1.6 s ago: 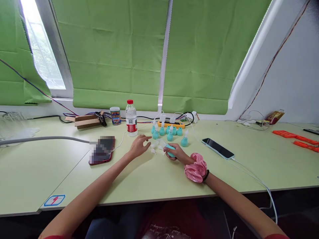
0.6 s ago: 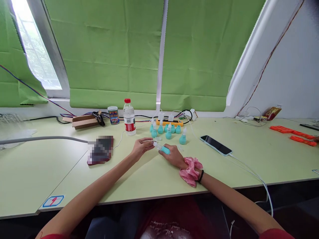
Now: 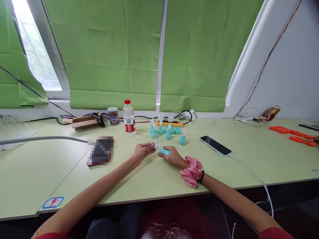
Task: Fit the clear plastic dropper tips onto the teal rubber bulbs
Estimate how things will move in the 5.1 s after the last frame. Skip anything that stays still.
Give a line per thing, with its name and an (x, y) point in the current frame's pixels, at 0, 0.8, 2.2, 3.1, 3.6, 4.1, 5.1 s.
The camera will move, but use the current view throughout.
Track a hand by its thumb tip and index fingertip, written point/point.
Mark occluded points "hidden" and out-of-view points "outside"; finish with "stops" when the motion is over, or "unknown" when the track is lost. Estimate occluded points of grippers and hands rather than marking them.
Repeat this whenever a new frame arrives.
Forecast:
teal rubber bulb: (165, 152) (168, 154) (144, 136) stops
clear plastic tip cap: (154, 145) (157, 140) (144, 129) stops
clear plastic dropper tip: hidden hidden (167, 144) (163, 147) stops
left hand: (155, 145)/(155, 145) (159, 141)/(161, 140) (150, 147)/(155, 144) (158, 149)/(159, 148) (160, 149)/(160, 147) (161, 150)/(160, 149) (160, 146)/(163, 143)
right hand: (159, 154)/(164, 156) (162, 148)/(161, 152) (168, 147)/(165, 143) (164, 146)/(164, 144) (162, 146)/(162, 147) (162, 146)/(162, 149) (163, 144)/(162, 145)

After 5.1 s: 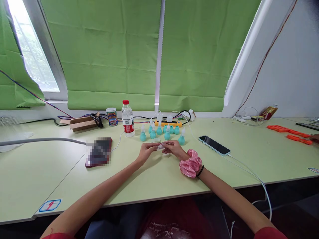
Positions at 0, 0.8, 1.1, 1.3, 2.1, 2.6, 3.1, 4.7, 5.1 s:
teal rubber bulb: hidden hidden hidden hidden (186, 113) (165, 152) (165, 150) (168, 149) (172, 153)
left hand: (158, 146)/(161, 143) (159, 147)/(158, 151) (160, 149)/(159, 147) (160, 150)/(159, 148) (162, 147)/(161, 146) (159, 146)/(159, 143) (157, 142)/(155, 143) (166, 148)/(166, 147) (155, 138)/(159, 136)
right hand: (162, 144)/(161, 145) (160, 146)/(159, 145) (177, 122)/(176, 121) unknown

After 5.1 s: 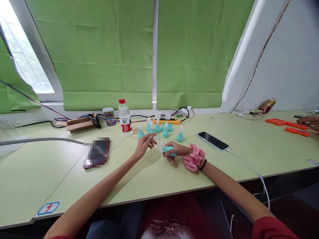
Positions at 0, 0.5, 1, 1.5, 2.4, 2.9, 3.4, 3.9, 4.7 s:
teal rubber bulb: (169, 151) (169, 142) (170, 139) (171, 139) (168, 148) (167, 150) (167, 150) (167, 150) (133, 141)
clear plastic dropper tip: (162, 149) (164, 141) (166, 135) (166, 135) (162, 148) (161, 150) (161, 149) (160, 147) (132, 135)
clear plastic tip cap: hidden hidden hidden hidden (156, 148) (156, 150) (157, 149) (157, 145) (131, 131)
left hand: (153, 137)/(157, 135) (153, 150)/(159, 147) (158, 149)/(161, 141) (166, 149)/(166, 149) (157, 150)/(156, 146) (157, 150)/(157, 147) (158, 148)/(158, 146) (161, 146)/(161, 143) (133, 132)/(128, 125)
right hand: (164, 156)/(164, 157) (162, 145)/(162, 145) (164, 141)/(165, 143) (166, 140)/(168, 143) (166, 151)/(165, 151) (163, 152)/(164, 151) (162, 152)/(165, 156) (162, 152)/(162, 152) (147, 153)/(146, 143)

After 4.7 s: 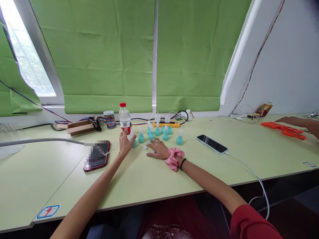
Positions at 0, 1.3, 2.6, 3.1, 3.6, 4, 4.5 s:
clear plastic dropper tip: hidden (150, 156) (153, 151) stops
left hand: (134, 135)/(129, 128) (147, 150)/(146, 150) (153, 149)/(153, 149) (153, 149)/(153, 149) (151, 150)/(155, 147) (150, 150)/(156, 147) (149, 152)/(157, 147)
right hand: (147, 156)/(147, 146) (151, 159)/(146, 156) (155, 154)/(152, 150) (154, 152)/(153, 149) stops

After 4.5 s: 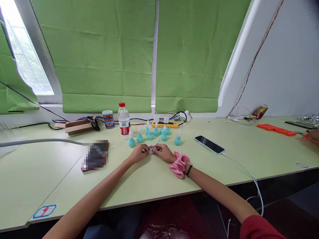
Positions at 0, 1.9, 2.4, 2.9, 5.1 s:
clear plastic dropper tip: (152, 150) (150, 151) (148, 147) (147, 146) (153, 148)
left hand: (148, 152)/(155, 147) (154, 151)/(152, 151) (153, 148)/(152, 145) (151, 146)/(150, 147) (152, 145)/(155, 144)
right hand: (153, 150)/(151, 149) (157, 133)/(155, 128) unknown

